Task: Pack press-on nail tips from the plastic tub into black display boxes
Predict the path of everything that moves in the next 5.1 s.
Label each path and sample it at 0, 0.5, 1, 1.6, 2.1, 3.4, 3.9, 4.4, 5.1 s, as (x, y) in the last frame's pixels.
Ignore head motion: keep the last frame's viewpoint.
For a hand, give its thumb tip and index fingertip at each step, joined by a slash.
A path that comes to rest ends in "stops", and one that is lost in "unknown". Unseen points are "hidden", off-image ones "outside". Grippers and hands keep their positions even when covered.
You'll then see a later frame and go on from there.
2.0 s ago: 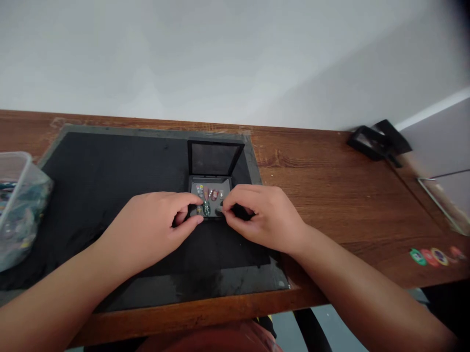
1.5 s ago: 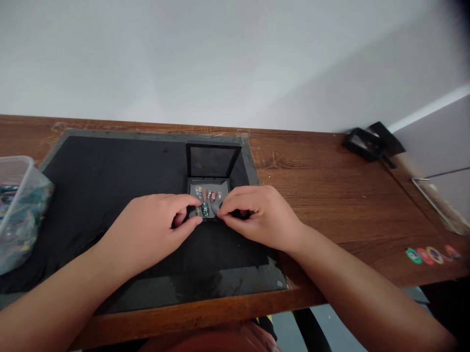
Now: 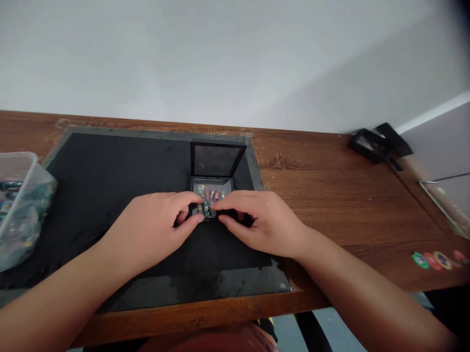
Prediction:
left hand: (200, 214)/(200, 206) (199, 214)/(200, 206) (199, 213)/(200, 205) (199, 211)/(201, 203) (197, 204)/(200, 193) (199, 213)/(200, 204) (200, 213)/(198, 204) (203, 215)/(200, 216) (201, 211)/(197, 207)
right hand: (226, 215)/(212, 209) (227, 211)/(214, 206) (229, 208)/(216, 203) (226, 212)/(215, 207) (224, 214)/(215, 209) (222, 215)/(216, 217) (224, 215)/(215, 213) (232, 217)/(214, 219) (232, 214)/(212, 206)

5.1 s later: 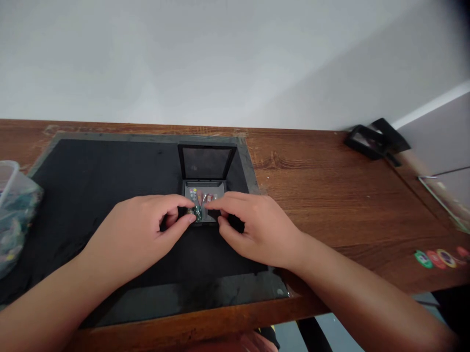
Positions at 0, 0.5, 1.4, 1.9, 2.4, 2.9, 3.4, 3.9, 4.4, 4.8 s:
blue and gold nail tip: hidden hidden hidden hidden hidden hidden outside outside (121, 191) (212, 206)
left hand: (192, 216)/(190, 211) (186, 214)/(183, 206) (186, 211)/(185, 203) (142, 184)/(142, 171) unknown
right hand: (224, 218)/(204, 210) (222, 219)/(204, 213) (228, 203)/(216, 180) (267, 169)/(256, 170) (257, 176)/(245, 176) (251, 179)/(241, 180) (248, 182)/(237, 183) (244, 186)/(232, 186) (240, 190)/(229, 190) (229, 210)/(222, 207)

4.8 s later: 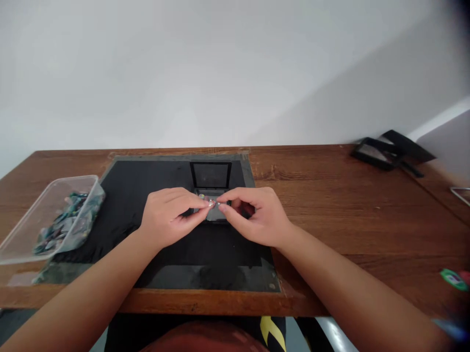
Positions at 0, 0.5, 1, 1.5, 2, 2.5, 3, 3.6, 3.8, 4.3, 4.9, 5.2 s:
blue and gold nail tip: (211, 203) (205, 221) (198, 240) (204, 228) (209, 217) (211, 219) (212, 214) (213, 214) (214, 211) (212, 218) stops
left hand: (207, 205)/(206, 209) (206, 216)/(209, 216) (204, 228)/(200, 226) (199, 244)/(199, 249) (206, 216)/(205, 222) (210, 215)/(207, 225) (212, 220)/(208, 227) (210, 218)/(207, 227) (209, 214)/(208, 224) (210, 209)/(208, 223) (210, 213)/(203, 231) (210, 217)/(207, 229)
right hand: (223, 207)/(218, 205) (211, 219)/(208, 209) (218, 207)/(217, 206) (219, 205)/(218, 208) (215, 221)/(210, 213) (214, 224)/(209, 214) (216, 221)/(213, 211) (214, 221)/(217, 212) (215, 218)/(218, 211) (210, 225)/(219, 223) (207, 229)/(211, 215) (209, 229)/(213, 217)

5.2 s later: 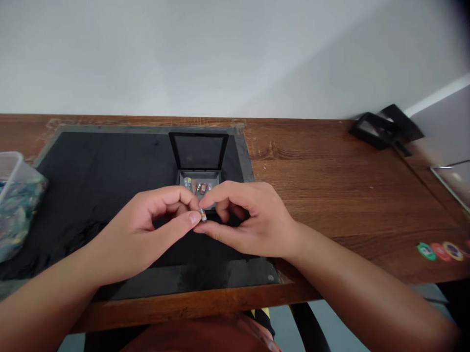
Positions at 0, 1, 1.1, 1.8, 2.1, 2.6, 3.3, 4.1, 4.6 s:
blue and gold nail tip: (203, 214) (201, 219) (205, 211) (210, 204) (209, 204) (206, 202) (203, 202) stops
left hand: (200, 211)/(196, 225) (198, 214)/(193, 222) (193, 209)/(191, 210) (183, 201)/(177, 196) (181, 204)/(176, 197) (182, 206)/(179, 201) (184, 209)/(183, 201) (191, 209)/(194, 204) (190, 208)/(192, 200)
right hand: (198, 228)/(204, 210) (198, 231)/(202, 214) (201, 219)/(208, 202) (203, 213)/(211, 200) (209, 212)/(214, 200) (209, 208)/(209, 202) (208, 208)/(203, 198) (206, 211)/(204, 211) (207, 209)/(205, 211)

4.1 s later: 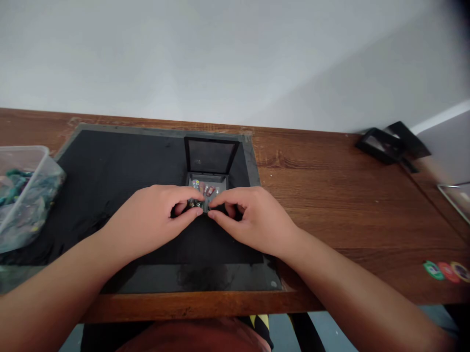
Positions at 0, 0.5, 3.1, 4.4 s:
left hand: (199, 210)/(201, 205) (198, 209)/(199, 201) outside (208, 215)/(214, 208)
right hand: (213, 213)/(211, 213) (214, 211)/(212, 213) (215, 202)/(213, 203) (219, 208)/(209, 206)

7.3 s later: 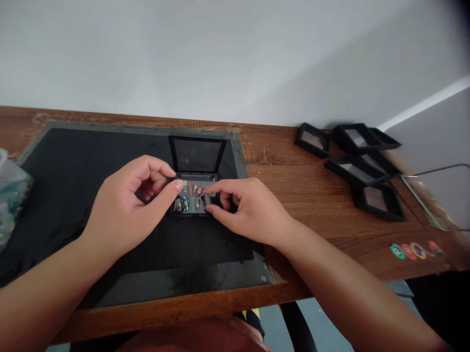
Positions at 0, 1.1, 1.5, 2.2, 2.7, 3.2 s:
left hand: (177, 185)/(172, 180) (170, 177)/(154, 142) stops

